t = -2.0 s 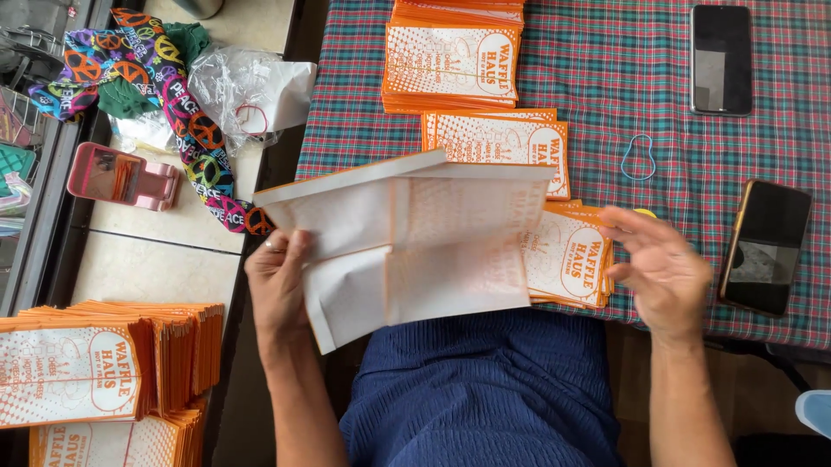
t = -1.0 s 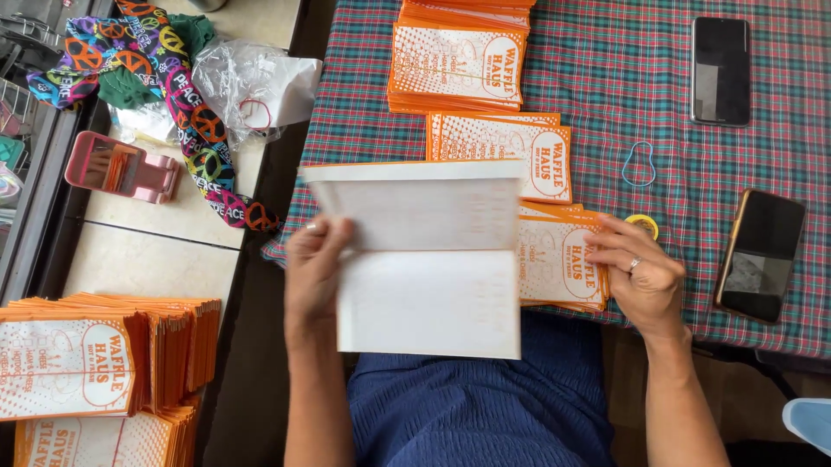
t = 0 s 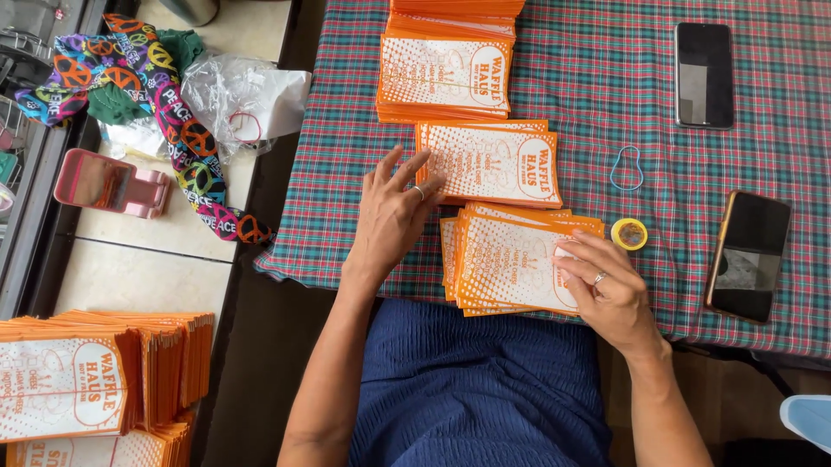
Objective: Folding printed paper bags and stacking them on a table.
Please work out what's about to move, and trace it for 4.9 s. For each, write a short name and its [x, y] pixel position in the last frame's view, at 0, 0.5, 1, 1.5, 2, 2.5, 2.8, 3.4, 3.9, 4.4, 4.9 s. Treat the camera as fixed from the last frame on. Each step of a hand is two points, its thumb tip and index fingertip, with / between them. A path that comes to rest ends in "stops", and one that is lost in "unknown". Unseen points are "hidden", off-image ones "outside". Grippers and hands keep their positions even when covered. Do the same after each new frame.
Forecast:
orange and white paper bag: [491, 163] [525, 207] [557, 244] [567, 207] [492, 163] [527, 221] [520, 242] [389, 257] [507, 270] [308, 200] [518, 263]
orange and white paper bag: hidden hidden hidden hidden hidden [528, 220] [521, 241] [538, 269] hidden hidden hidden
orange and white paper bag: hidden hidden hidden hidden hidden hidden hidden [390, 256] [516, 270] [528, 254] hidden
left hand: [439, 194]/[443, 182] [428, 204]/[435, 196] [446, 267]/[450, 254] [461, 223]/[465, 219] [425, 130]/[430, 126] [446, 188]/[453, 169] [436, 209]/[443, 216] [307, 225]/[307, 240] [430, 237]/[439, 229] [236, 218]/[238, 213] [464, 252]/[486, 262]
right hand: [565, 266]/[554, 259] [602, 226]/[606, 188] [593, 250]/[613, 236] [597, 212]/[620, 199] [564, 205]/[590, 144] [593, 201]/[618, 187] [591, 222]/[605, 200] [592, 243]/[574, 242] [580, 256]/[590, 232] [603, 253]/[571, 256] [575, 152]/[578, 134]

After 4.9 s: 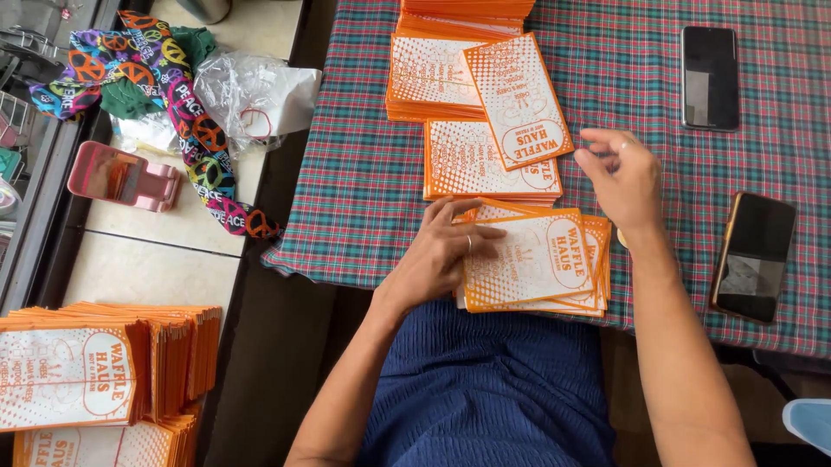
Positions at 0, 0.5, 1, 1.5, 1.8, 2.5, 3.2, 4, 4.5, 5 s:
orange and white paper bag: [518, 101] [546, 105] [523, 231] [532, 253] [521, 293] [539, 257] [430, 265] [514, 277] [338, 228] [537, 259]
orange and white paper bag: hidden hidden hidden hidden hidden [540, 258] [559, 264] hidden hidden hidden
orange and white paper bag: hidden hidden hidden hidden hidden hidden [431, 265] [525, 277] [551, 267] hidden
left hand: [471, 249]/[493, 258] [432, 218]/[464, 201] [436, 211]/[455, 187] [443, 245]/[459, 203] [448, 266]/[471, 249] [454, 251]/[456, 245] [382, 240]/[385, 240] [444, 248]/[447, 248] [276, 234]/[277, 239] [464, 234]/[465, 235]
right hand: [581, 152]/[584, 135] [601, 138]/[609, 123] [590, 224]/[588, 201] [584, 244]/[575, 222] [578, 271]/[565, 251] [653, 288]/[623, 239] [621, 248]/[640, 226] [587, 256]/[605, 244] [616, 262]/[600, 258] [633, 241]/[635, 240]

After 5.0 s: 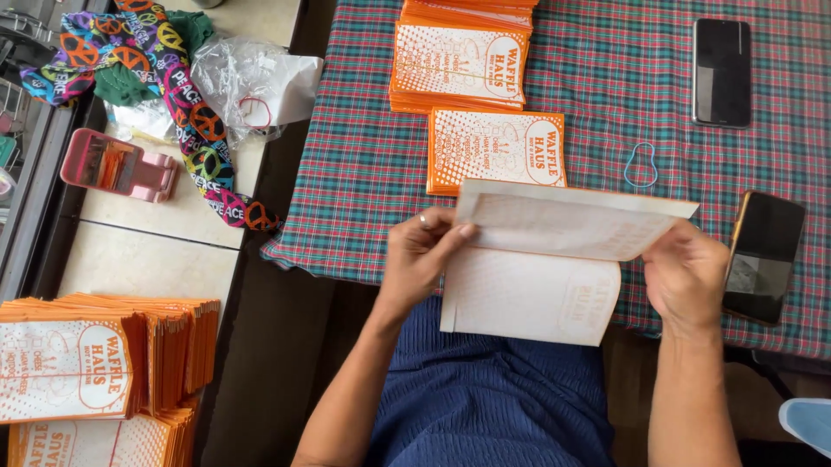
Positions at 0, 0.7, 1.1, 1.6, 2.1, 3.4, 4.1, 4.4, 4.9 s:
orange and white paper bag: [545, 257] [534, 270] [535, 276] [535, 276] hidden hidden hidden hidden hidden
orange and white paper bag: [497, 148] [497, 148] [497, 148] [535, 221] [535, 260] [498, 271] [351, 226] [522, 277] [532, 258]
orange and white paper bag: hidden hidden hidden hidden [535, 260] [588, 299] hidden hidden hidden
orange and white paper bag: hidden hidden hidden hidden hidden [507, 271] [540, 268] hidden hidden
left hand: [471, 230]/[472, 230] [473, 248]/[492, 242] [478, 245]/[491, 253] [461, 230]/[471, 203] [461, 233]/[449, 256] [432, 236]/[434, 244] [282, 224]/[283, 235] [447, 233]/[474, 229] [458, 243]/[496, 250]
right hand: [642, 239]/[644, 238] [600, 217]/[598, 211] [555, 185]/[549, 178] [628, 197]/[641, 199] [652, 263]/[648, 209] [574, 262]/[591, 241] [604, 250]/[591, 256] [617, 218]/[607, 212] [557, 192]/[554, 183]

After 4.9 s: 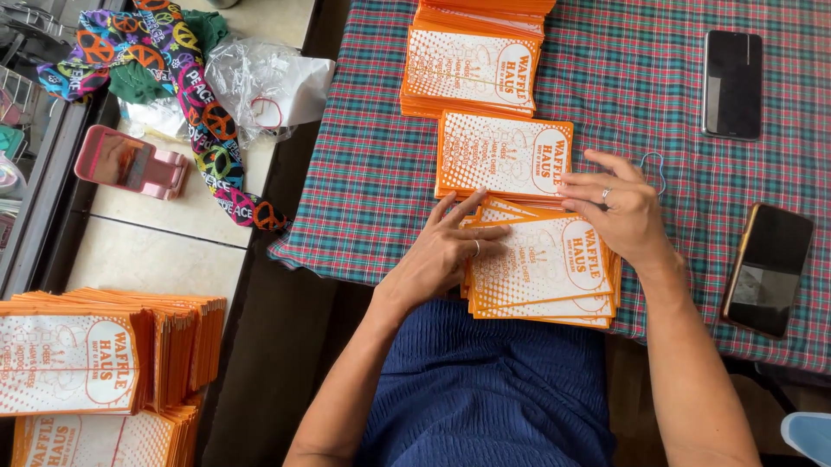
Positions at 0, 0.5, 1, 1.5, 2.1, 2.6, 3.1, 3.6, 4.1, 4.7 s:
orange and white paper bag: [506, 156] [503, 158] [531, 188] [560, 266] [543, 273] [443, 269] [405, 264] [512, 282] [356, 246] [554, 264]
orange and white paper bag: hidden hidden hidden hidden hidden [438, 266] [405, 263] [525, 282] [547, 255] hidden
left hand: [464, 247]/[502, 255] [429, 221]/[474, 222] [432, 192]/[423, 153] [493, 288]/[501, 243] [474, 239]/[475, 246] [426, 236]/[432, 240] [337, 232]/[344, 232] [448, 253]/[451, 257] [286, 235]/[289, 235] [491, 239]/[491, 219]
right hand: [564, 199]/[561, 189] [554, 192]/[548, 188] [609, 170]/[628, 168] [654, 216]/[675, 220] [611, 253]/[632, 243] [614, 246]/[619, 235] [612, 248]/[587, 253] [590, 271]/[608, 252] [625, 256]/[599, 261] [633, 261]/[653, 241]

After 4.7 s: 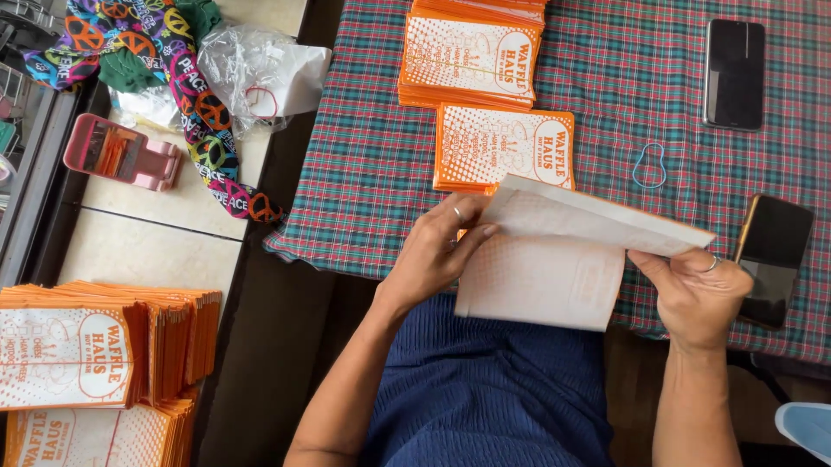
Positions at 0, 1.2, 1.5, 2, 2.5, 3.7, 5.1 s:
orange and white paper bag: [558, 253] [541, 276] [541, 276] hidden hidden hidden hidden
orange and white paper bag: [504, 145] [526, 185] [553, 229] [560, 262] [416, 246] [386, 238] [541, 264]
orange and white paper bag: hidden hidden hidden [559, 259] [578, 248] hidden hidden
orange and white paper bag: hidden hidden hidden hidden [415, 245] [570, 265] hidden
left hand: [493, 230]/[493, 209] [449, 199]/[437, 156] [470, 232]/[463, 187] [482, 235]/[482, 241] [358, 219]/[356, 233] [321, 225]/[321, 235] [471, 234]/[495, 244]
right hand: [635, 253]/[656, 232] [620, 175]/[636, 175] [638, 223]/[653, 228] [618, 246]/[649, 228] [641, 244]/[661, 219] [642, 260]/[643, 256] [559, 182]/[555, 177]

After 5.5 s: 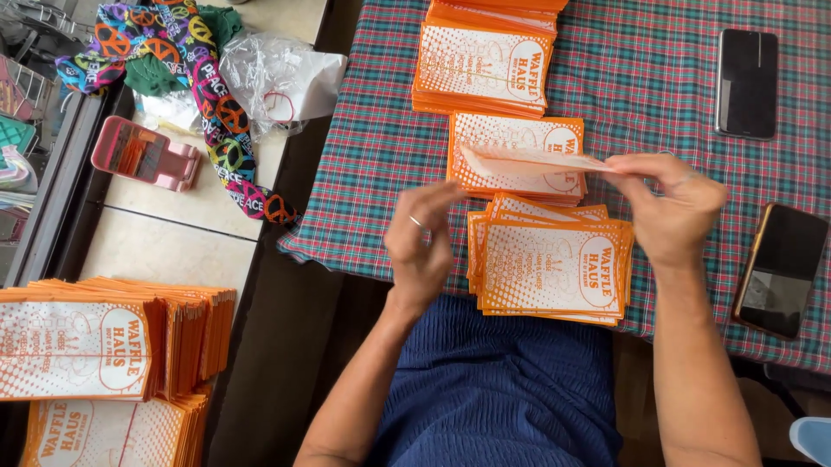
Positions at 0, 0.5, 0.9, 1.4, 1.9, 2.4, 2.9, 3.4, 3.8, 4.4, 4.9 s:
orange and white paper bag: [532, 166] [575, 270] [587, 275] [560, 277] [444, 267] [474, 289] [532, 281] [410, 243] [558, 282] [547, 268] [547, 268]
orange and white paper bag: hidden hidden hidden [559, 275] [566, 273] [597, 279] hidden hidden hidden hidden hidden
orange and white paper bag: hidden hidden hidden hidden [443, 266] [474, 289] [557, 282] [561, 262] hidden hidden hidden
orange and white paper bag: hidden [519, 157] [519, 157] [519, 157] [519, 157] [519, 157] [519, 157] [519, 157] [519, 157] [519, 157] [534, 187]
left hand: [438, 207]/[459, 193] [500, 293]/[510, 251] [502, 275]/[515, 264] [486, 245]/[486, 257] [402, 232]/[408, 239] [400, 240]/[400, 252] [466, 249]/[471, 258] [339, 221]/[338, 241] [503, 240]/[518, 230] [487, 242]/[505, 251] [435, 197]/[429, 171]
right hand: [603, 167]/[614, 163] [658, 226]/[674, 231] [651, 281]/[676, 270] [630, 261]/[658, 244] [655, 254]/[668, 241] [618, 264]/[617, 254] [617, 271]/[637, 240] [621, 266]/[588, 273] [622, 264]/[626, 258] [567, 192]/[562, 187] [621, 175]/[634, 182]

